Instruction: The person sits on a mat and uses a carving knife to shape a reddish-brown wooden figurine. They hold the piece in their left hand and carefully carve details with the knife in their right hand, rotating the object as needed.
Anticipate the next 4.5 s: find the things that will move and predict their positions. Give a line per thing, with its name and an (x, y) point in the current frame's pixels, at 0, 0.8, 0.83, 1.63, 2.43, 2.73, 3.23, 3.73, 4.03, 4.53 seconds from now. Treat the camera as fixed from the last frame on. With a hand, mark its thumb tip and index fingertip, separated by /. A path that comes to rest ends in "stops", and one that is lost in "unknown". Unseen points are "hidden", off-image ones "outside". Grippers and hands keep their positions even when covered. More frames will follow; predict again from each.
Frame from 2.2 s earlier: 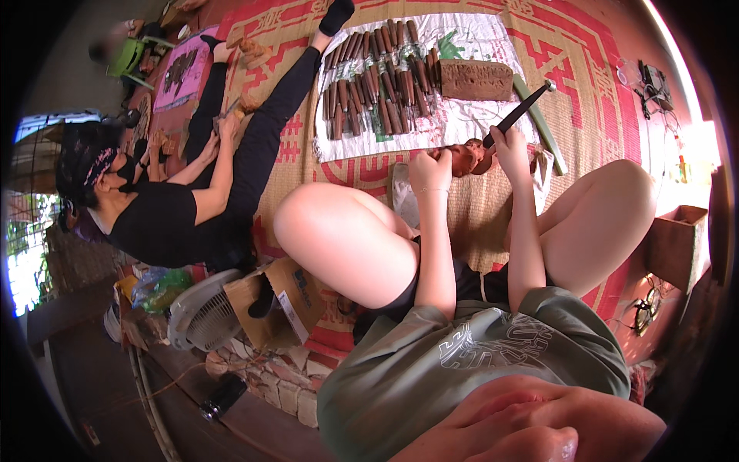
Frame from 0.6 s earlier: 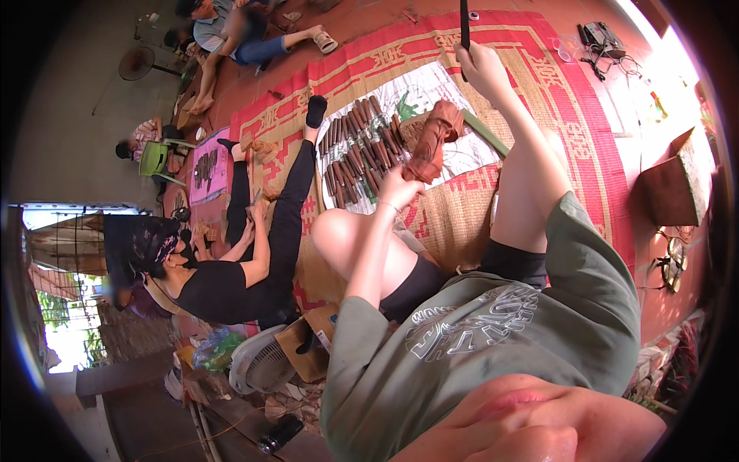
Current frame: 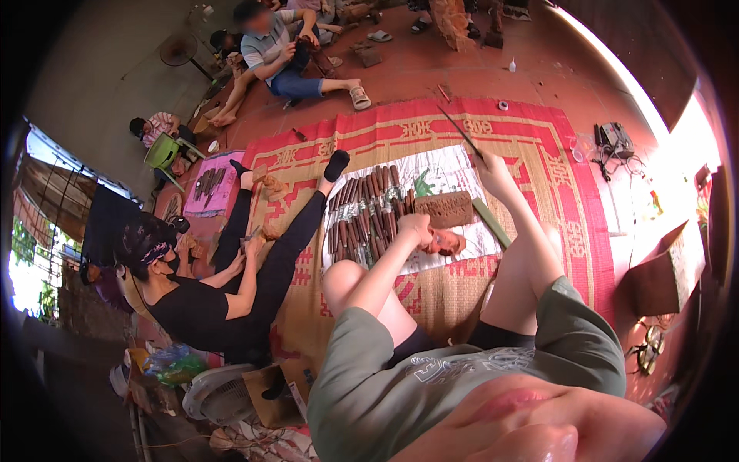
reddish-brown wooden figurine: (439, 241) (442, 241) (442, 241) (414, 202) (407, 194) (400, 194) (439, 156) (435, 169) (428, 174) (405, 179)
long dark carving knife: (461, 133) (434, 180) (436, 176) hidden (398, 162) (420, 142) (461, 107) (443, 131) (489, 120) (471, 139)
left hand: (425, 236)/(425, 229) (442, 221)/(433, 206) (442, 220)/(432, 204) (412, 174)/(391, 158) (407, 169)/(381, 151) (407, 181)/(375, 159) (440, 194)/(425, 158) (452, 189)/(445, 175) (435, 181)/(447, 171) (385, 166)/(417, 164)
right hand: (476, 157)/(478, 161) (440, 199)/(435, 198) (442, 197)/(436, 195) (425, 221)/(423, 188) (409, 221)/(412, 187) (403, 225)/(403, 185) (436, 158)/(438, 139) (437, 186)/(441, 153) (480, 131)/(467, 138) (450, 145)/(445, 149)

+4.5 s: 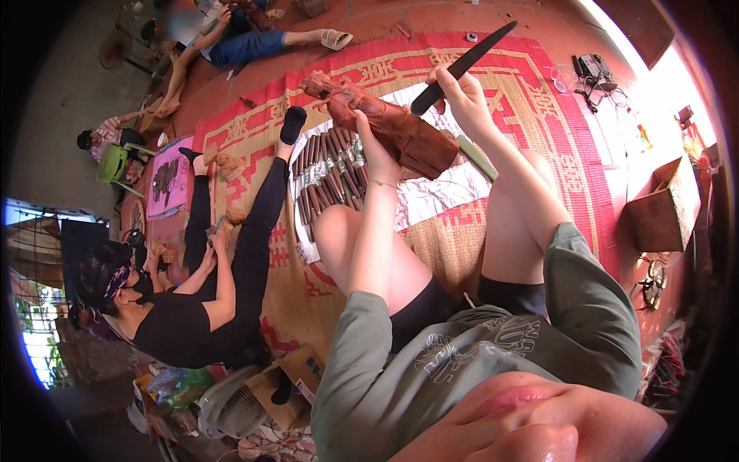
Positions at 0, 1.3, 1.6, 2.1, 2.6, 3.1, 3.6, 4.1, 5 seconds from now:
reddish-brown wooden figurine: (381, 124) (334, 137) (331, 134) (325, 138) (325, 143) (323, 141) (323, 135) (330, 132) (328, 128)
long dark carving knife: (464, 65) (460, 95) (459, 99) (467, 86) (453, 106) (451, 103) (459, 93) (468, 93) (479, 80)
left hand: (353, 112)/(393, 104) (305, 136)/(339, 109) (301, 135)/(337, 108) (296, 138)/(332, 111) (292, 149)/(328, 117) (290, 148)/(325, 112) (303, 142)/(335, 109) (305, 138)/(341, 106) (301, 127)/(337, 103)
right hand: (438, 73)/(430, 80) (402, 112)/(419, 109) (401, 118)/(418, 114) (409, 102)/(427, 103) (397, 122)/(416, 117) (395, 124)/(413, 121) (406, 124)/(420, 120) (404, 118)/(420, 115) (424, 95)/(437, 95)

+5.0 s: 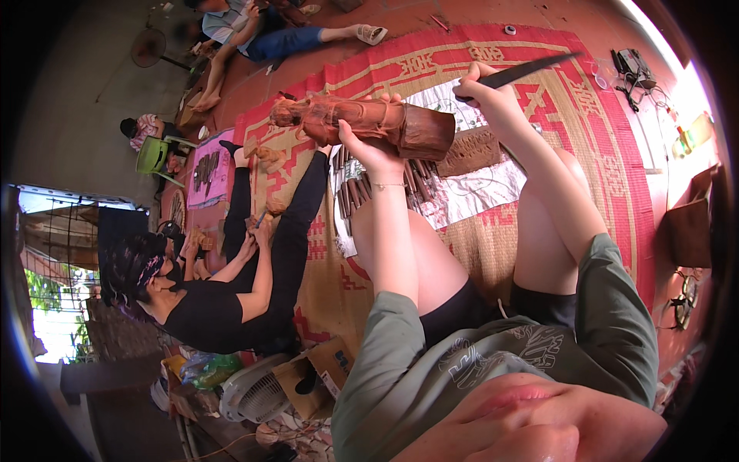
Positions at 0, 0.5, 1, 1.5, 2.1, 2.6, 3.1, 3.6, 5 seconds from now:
reddish-brown wooden figurine: (363, 122) (367, 123) (363, 117) (371, 108) (371, 128) (376, 136) (379, 148) (376, 146) (389, 138)
long dark carving knife: (516, 73) (485, 64) (477, 62) (475, 82) (472, 97) (469, 117) (459, 115) (484, 103) (495, 156)
left hand: (335, 121)/(372, 97) (340, 114)/(376, 99) (326, 127)/(359, 92) (344, 118)/(359, 98) (344, 138)/(338, 107) (321, 152)/(340, 97) (308, 146)/(343, 107) (320, 133)/(350, 113) (360, 119)/(374, 106)
right hand: (460, 88)/(473, 89) (450, 79)/(454, 93) (450, 75)/(434, 92) (446, 100)/(427, 107) (453, 118)/(432, 133) (450, 128)/(431, 148) (448, 146)/(431, 171) (479, 79)/(480, 95) (434, 152)/(446, 144)

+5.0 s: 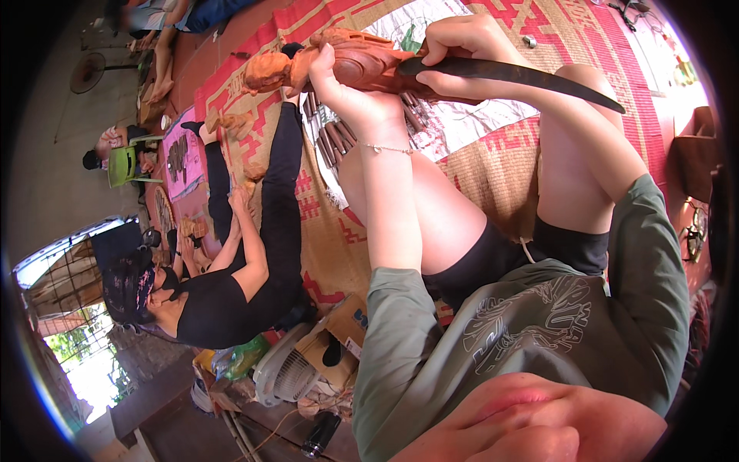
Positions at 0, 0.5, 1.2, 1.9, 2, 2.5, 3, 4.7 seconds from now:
reddish-brown wooden figurine: (364, 67) (362, 68) (374, 69) (377, 68) (383, 69) (382, 67) (385, 71) (345, 82)
long dark carving knife: (513, 74) (519, 61) (520, 55) (512, 63) (512, 49) (513, 57) (510, 52) (430, 49)
left hand: (318, 51)/(335, 32) (316, 60)/(336, 32) (325, 58)/(345, 30) (326, 56)/(351, 31) (332, 54)/(353, 30) (335, 53)/(356, 27) (338, 53)/(355, 31) (289, 82)/(303, 57)
right hand: (428, 74)/(443, 62) (436, 75)/(451, 67) (440, 72)/(455, 67) (433, 76)/(450, 70) (438, 73)/(454, 67) (440, 74)/(455, 67) (434, 74)/(453, 69) (472, 37)/(481, 35)

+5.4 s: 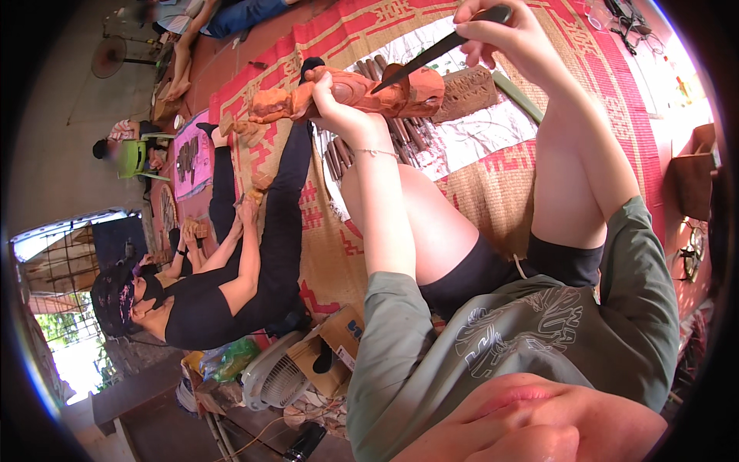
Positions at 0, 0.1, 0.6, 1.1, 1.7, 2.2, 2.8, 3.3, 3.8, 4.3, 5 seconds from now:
reddish-brown wooden figurine: (350, 96) (357, 91) (377, 87) (386, 89) (382, 92) (381, 91) (380, 93) (380, 95) (387, 93) stops
long dark carving knife: (441, 47) (450, 47) (489, 91) (489, 80) (488, 82) (491, 86) (486, 87) (487, 85) (491, 74) (497, 59) (494, 62)
left hand: (323, 77)/(315, 72) (325, 77)/(329, 71) (341, 73)/(356, 60) (350, 71)/(364, 60) (346, 76)/(361, 63) (346, 76)/(359, 63) (342, 77)/(355, 63) (340, 77)/(352, 61) (343, 76)/(359, 61) stops
right hand: (471, 30)/(464, 18) (448, 46)/(444, 42) (435, 104)/(444, 96) (431, 95)/(449, 88) (429, 94)/(452, 91) (431, 97)/(449, 91) (429, 96)/(450, 93) (427, 100)/(450, 94) (428, 98)/(450, 92) (438, 86)/(461, 84) (433, 89)/(457, 86)

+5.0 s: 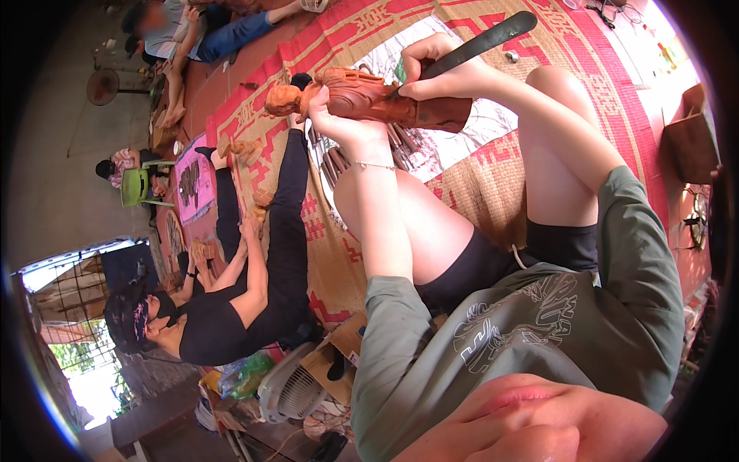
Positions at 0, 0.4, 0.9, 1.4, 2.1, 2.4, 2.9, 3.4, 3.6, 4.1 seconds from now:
long dark carving knife: (462, 54) (469, 43) (464, 48) (463, 50) (463, 74) (466, 72) (469, 71) (464, 79) (466, 65) (461, 77)
right hand: (407, 90)/(430, 83) (412, 84)/(436, 77) (410, 84)/(434, 77) (418, 92)/(426, 83) (409, 101)/(417, 93) (403, 102)/(418, 94) (411, 98)/(428, 93) (411, 103)/(430, 97) (410, 103)/(430, 97) (410, 105)/(425, 99)

